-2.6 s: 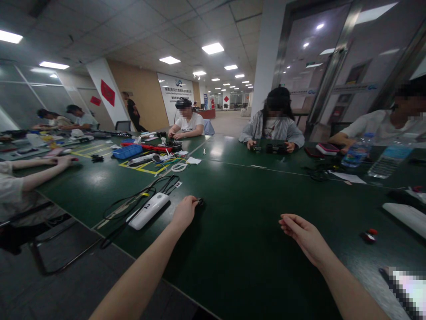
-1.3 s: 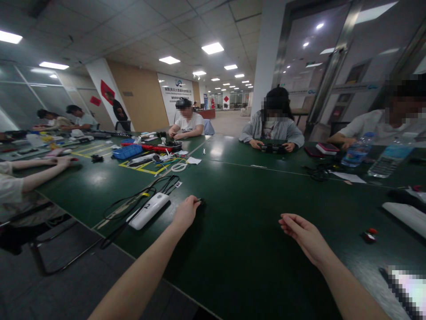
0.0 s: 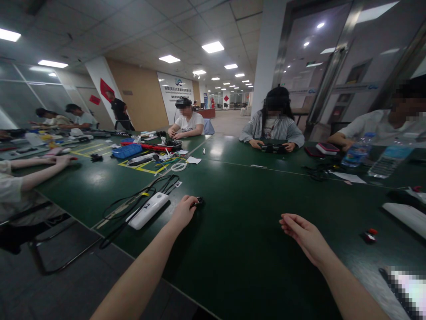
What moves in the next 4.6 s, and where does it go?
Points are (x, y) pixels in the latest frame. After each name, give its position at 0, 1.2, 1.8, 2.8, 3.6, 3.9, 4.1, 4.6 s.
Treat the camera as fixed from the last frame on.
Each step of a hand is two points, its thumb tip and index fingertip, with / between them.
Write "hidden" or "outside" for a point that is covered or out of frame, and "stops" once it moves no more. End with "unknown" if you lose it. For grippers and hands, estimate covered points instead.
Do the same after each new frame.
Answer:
small black device: (199, 202) (224, 208) (268, 228) (264, 225) (261, 223) (265, 224) (265, 225) (265, 221)
tiny silver metal piece: hidden hidden (275, 229) (292, 212) (283, 214) (285, 213) (285, 212) (271, 221)
left hand: (195, 207)/(199, 203) (223, 213)/(222, 205) (267, 236)/(268, 223) (262, 231)/(263, 220) (258, 230)/(262, 220) (259, 230)/(260, 229) (259, 229)/(260, 231) (267, 228)/(268, 216)
right hand: (286, 217)/(282, 216) (288, 218)/(281, 217) (288, 230)/(279, 219) (294, 216)/(291, 209) (287, 217)/(282, 210) (289, 216)/(287, 208) (288, 216)/(286, 210) (274, 225)/(273, 219)

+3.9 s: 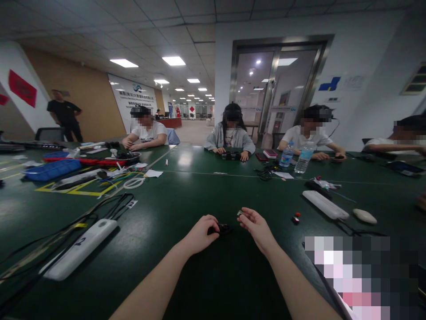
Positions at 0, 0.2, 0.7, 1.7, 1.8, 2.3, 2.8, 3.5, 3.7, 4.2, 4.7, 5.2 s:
small black device: (223, 228) (223, 229) (222, 226) (162, 218) (158, 219) stops
tiny silver metal piece: (239, 213) (239, 213) (227, 224) hidden hidden hidden hidden hidden hidden hidden hidden hidden
left hand: (218, 235)/(219, 234) (218, 235)/(219, 236) (224, 232)/(225, 220) (159, 218)/(160, 217) (153, 219)/(154, 217) (152, 218)/(152, 218) (151, 218)/(150, 221) (153, 218)/(152, 221) (152, 217)/(151, 220) (156, 220)/(154, 223) stops
right hand: (241, 216)/(241, 209) (241, 216)/(240, 210) (229, 228)/(229, 222) (235, 223)/(233, 219) stops

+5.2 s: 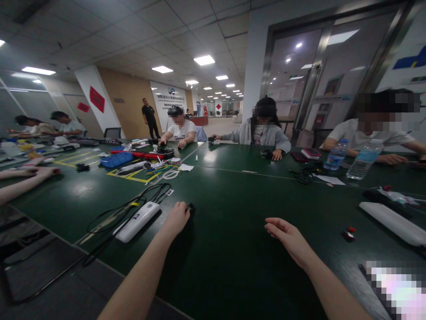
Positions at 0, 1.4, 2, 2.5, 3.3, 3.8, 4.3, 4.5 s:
small black device: (192, 209) (190, 209) (189, 209) (183, 209) (233, 220) (254, 227) (259, 230) (258, 229)
left hand: (188, 210)/(187, 212) (186, 215)/(190, 209) (186, 213)/(189, 209) (184, 211)/(179, 201) (232, 228)/(233, 212) (252, 236)/(254, 220) stops
right hand: (270, 225)/(266, 221) (270, 226)/(265, 221) (270, 226)/(265, 221) (271, 225)/(266, 221) (272, 225)/(267, 221) (269, 228)/(264, 219) (264, 242)/(261, 214) (264, 240)/(260, 215)

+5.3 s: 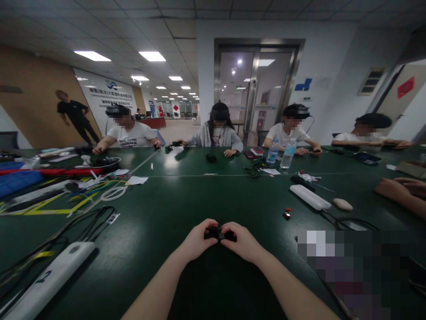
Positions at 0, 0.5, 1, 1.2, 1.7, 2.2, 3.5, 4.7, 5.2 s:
small black device: (218, 234) (216, 232) (217, 233) (217, 232) (216, 233) (214, 233) (124, 235) (134, 232) (137, 232)
tiny silver metal piece: (222, 234) (234, 215) (241, 209) (240, 210) (239, 211) (224, 224) hidden hidden hidden
left hand: (216, 241)/(219, 225) (216, 240)/(218, 225) (215, 240)/(218, 225) (215, 240)/(218, 225) (215, 240)/(218, 225) (216, 241)/(220, 228) (125, 238)/(125, 234) (132, 235)/(134, 237) (136, 234)/(132, 232)
right hand: (224, 241)/(221, 235) (237, 216)/(235, 213) (243, 211)/(240, 210) (242, 211)/(240, 210) (241, 212)/(238, 210) (227, 229)/(225, 222) (232, 221)/(228, 218) stops

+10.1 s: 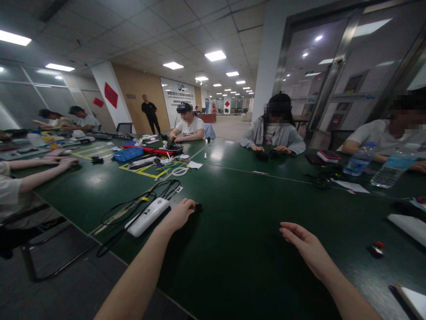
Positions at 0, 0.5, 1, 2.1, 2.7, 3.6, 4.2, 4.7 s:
left hand: (193, 210)/(196, 209) (192, 209)/(194, 206) (193, 209)/(196, 208) (195, 209)/(192, 207) (185, 204)/(189, 197) (189, 209)/(192, 204) (191, 210)/(193, 207) (193, 209)/(194, 206)

